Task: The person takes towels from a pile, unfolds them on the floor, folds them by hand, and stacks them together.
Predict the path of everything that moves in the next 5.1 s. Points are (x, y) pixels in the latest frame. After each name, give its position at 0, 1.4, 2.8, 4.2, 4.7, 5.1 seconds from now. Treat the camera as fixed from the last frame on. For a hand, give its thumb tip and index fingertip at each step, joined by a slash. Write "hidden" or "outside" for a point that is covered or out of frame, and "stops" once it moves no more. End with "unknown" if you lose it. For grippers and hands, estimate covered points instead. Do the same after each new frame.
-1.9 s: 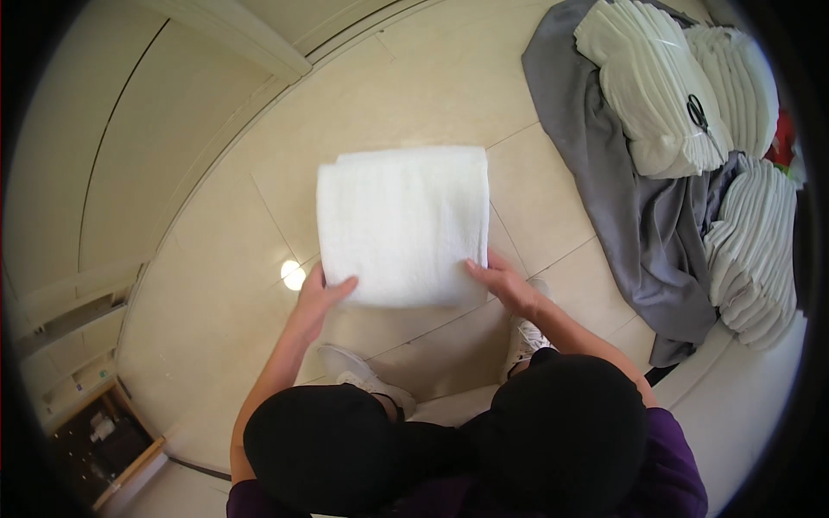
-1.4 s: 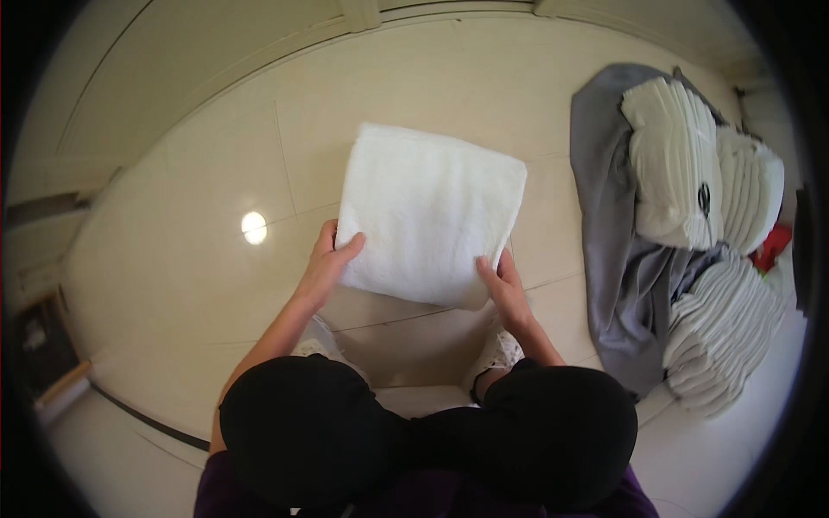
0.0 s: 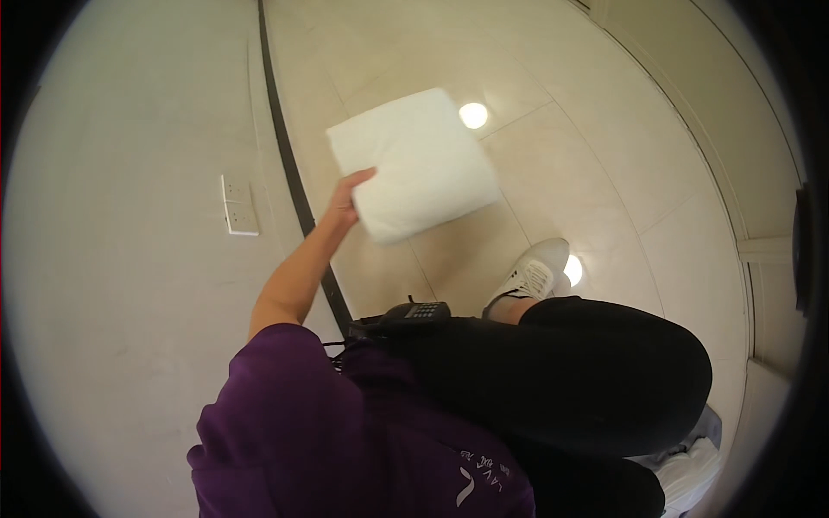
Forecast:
white towel: (414, 164) hidden hidden (363, 165) stops
white towel: hidden hidden hidden (666, 296) (621, 234) (641, 230)
left hand: (382, 171)/(392, 168) (548, 199)/(547, 185) (611, 250)/(613, 247) (613, 201)/(614, 201) (585, 198)/(602, 162) (549, 77)/(548, 45)
right hand: (568, 320)/(566, 317) outside unknown

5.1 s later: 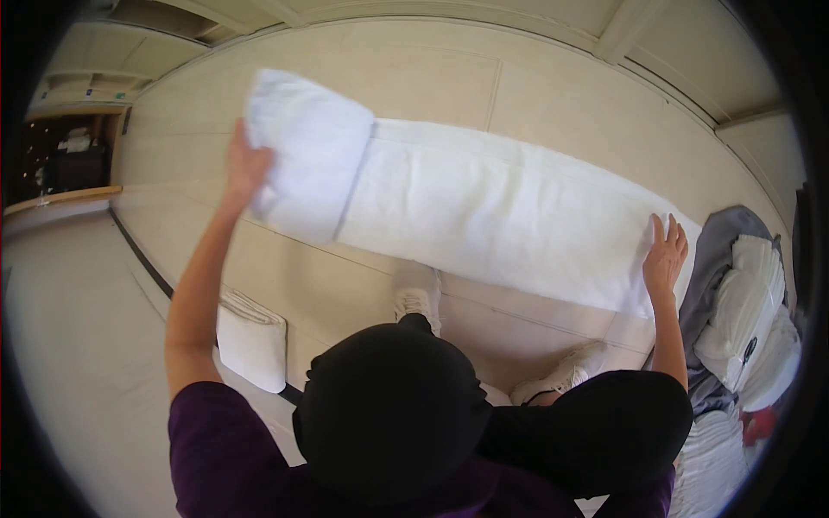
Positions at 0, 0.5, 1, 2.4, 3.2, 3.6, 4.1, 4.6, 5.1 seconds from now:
white towel: (453, 197) (408, 201) (421, 226) (612, 58) (468, 191) (443, 164) (517, 168) (488, 159) (478, 161)
left hand: (273, 151)/(254, 122) (361, 156)/(372, 140) (267, 215)/(270, 212) (83, 147)/(86, 142) (157, 186)/(159, 179) (188, 146)/(182, 143) (311, 189)/(324, 147) (343, 146)/(345, 136) (346, 140)/(347, 137)
right hand: (665, 250)/(671, 220) (698, 286)/(698, 272) (714, 379)/(717, 369) unknown

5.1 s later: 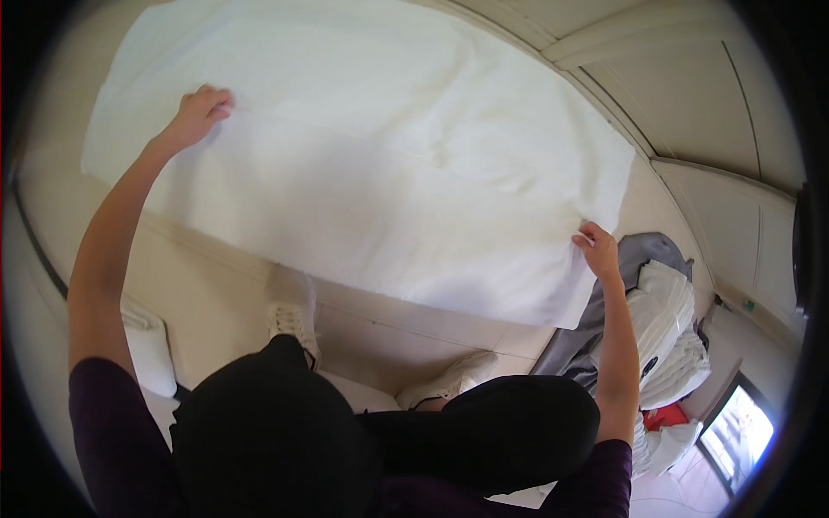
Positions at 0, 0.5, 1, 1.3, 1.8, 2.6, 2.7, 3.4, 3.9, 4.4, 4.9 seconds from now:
white towel: (369, 162) (419, 151) (417, 168) (422, 175) (392, 176) (354, 215) (349, 211) (410, 225) (443, 232) (450, 233) (379, 211)
left hand: (223, 112)/(224, 109) (312, 18)/(328, 0) (224, 33)/(251, 12) (191, 116)/(199, 98) (155, 63)/(167, 47) (153, 210)/(160, 202) (153, 211)/(160, 202) (364, 246)/(397, 171) (360, 244)/(395, 162) (366, 236)/(401, 160) (462, 310)/(488, 283)
right hand: (576, 239)/(582, 237) (592, 127)/(589, 113) (614, 173)/(615, 138) (578, 122)/(578, 95) (613, 148)/(611, 125) (564, 318)/(563, 312) (573, 318)/(573, 312) (500, 233)/(522, 205) (586, 236)/(591, 228) (565, 322)/(581, 322) (563, 312)/(585, 300)

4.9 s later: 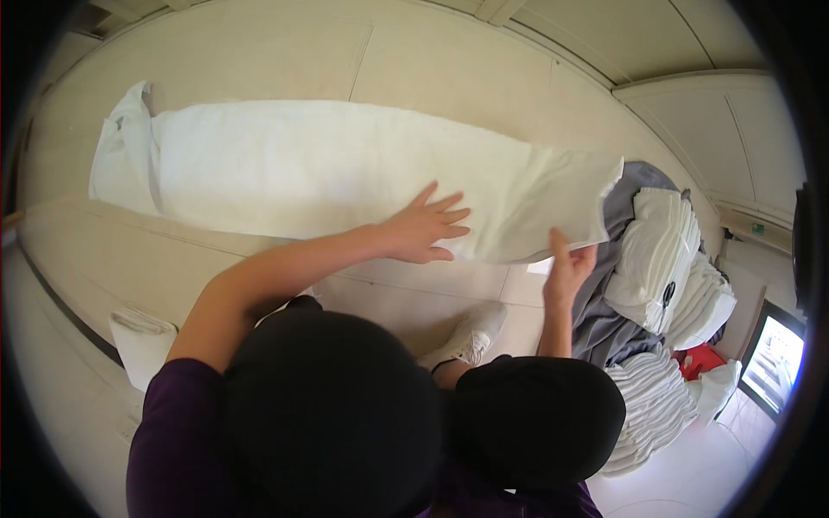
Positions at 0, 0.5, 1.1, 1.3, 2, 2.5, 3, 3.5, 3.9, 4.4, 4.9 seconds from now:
white towel: (356, 171) (316, 170) (276, 167) (256, 171) (342, 154) (302, 149) (307, 147) (310, 143) (312, 145) (317, 156) (327, 150)
left hand: (452, 253)/(473, 223) (380, 196)/(383, 183) (388, 132)/(359, 105) (363, 134)/(341, 114) (224, 215)/(210, 212) (218, 206)/(216, 198) (277, 167)/(265, 123) (176, 122)/(184, 114) (152, 157)/(156, 160) (170, 205)/(175, 202) (349, 167)/(350, 128)
right hand: (553, 233)/(571, 216) (469, 181)/(480, 145) (446, 211)/(454, 181) (475, 179)/(482, 176) (409, 84)/(420, 78) (279, 64)/(301, 60) (209, 175)/(185, 180) (192, 150)/(178, 144) (267, 180)/(245, 159) (424, 200)/(410, 187) (365, 132)/(356, 98)

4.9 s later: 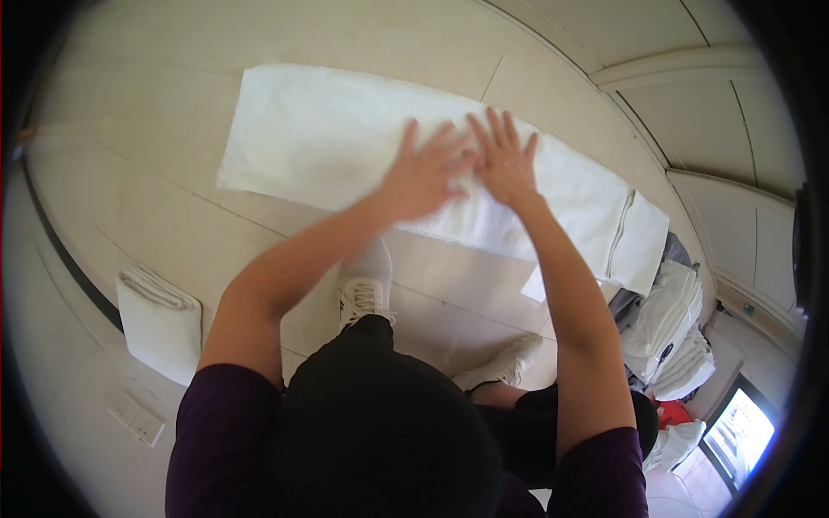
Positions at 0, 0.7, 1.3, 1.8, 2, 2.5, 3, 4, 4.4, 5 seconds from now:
white towel: (434, 162) (478, 178) (532, 192) (523, 197) (532, 195) (522, 202) (571, 210) (557, 222) (555, 227) (564, 238)
left hand: (458, 188)/(472, 151) (235, 137)/(238, 127) (465, 226)/(483, 180) (431, 143)/(431, 101) (417, 133)/(408, 89) (370, 143)/(370, 135) (530, 148)/(534, 116) (477, 173)/(465, 135) (472, 211)/(459, 200) (552, 194)/(532, 173)
right hand: (472, 154)/(473, 118) (385, 197)/(383, 161) (501, 177)/(466, 180) (483, 220)/(486, 205) (487, 219)/(494, 205) (494, 184)/(500, 153) (559, 226)/(556, 225) (546, 237)/(572, 211) (544, 268)/(567, 240) (566, 297)/(544, 268)

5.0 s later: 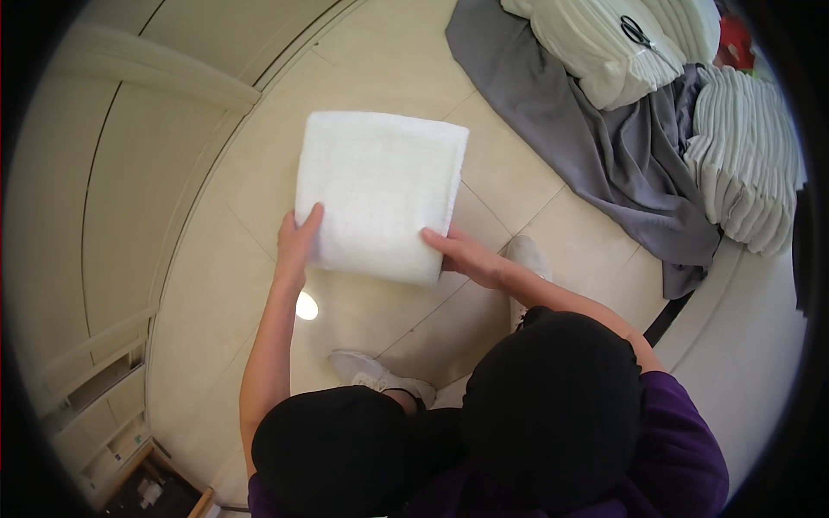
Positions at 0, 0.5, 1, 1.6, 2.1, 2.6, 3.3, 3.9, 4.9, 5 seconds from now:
white towel: (381, 196) (376, 203) (391, 206) (274, 400) (350, 499) (376, 492) hidden hidden hidden hidden
white towel: (702, 23) (702, 23) (702, 23) (702, 23) (702, 23) (702, 23) (702, 23) outside (232, 227) (322, 254)
left hand: (324, 211)/(316, 212) (379, 186)/(360, 142) (343, 191)/(326, 201) (283, 434)/(276, 418) outside/(361, 517) (340, 470)/(334, 463) (300, 395)/(289, 384) (300, 289)/(301, 282) (189, 331)/(202, 301) (240, 332)/(251, 309)
right hand: (431, 231)/(416, 221) (436, 181)/(437, 136) (446, 159)/(451, 163) (439, 152)/(438, 147) (464, 235)/(464, 225) (554, 225)/(551, 219) (659, 125)/(661, 118) (685, 19)/(688, 6) (303, 131)/(263, 109) (406, 150)/(388, 123)

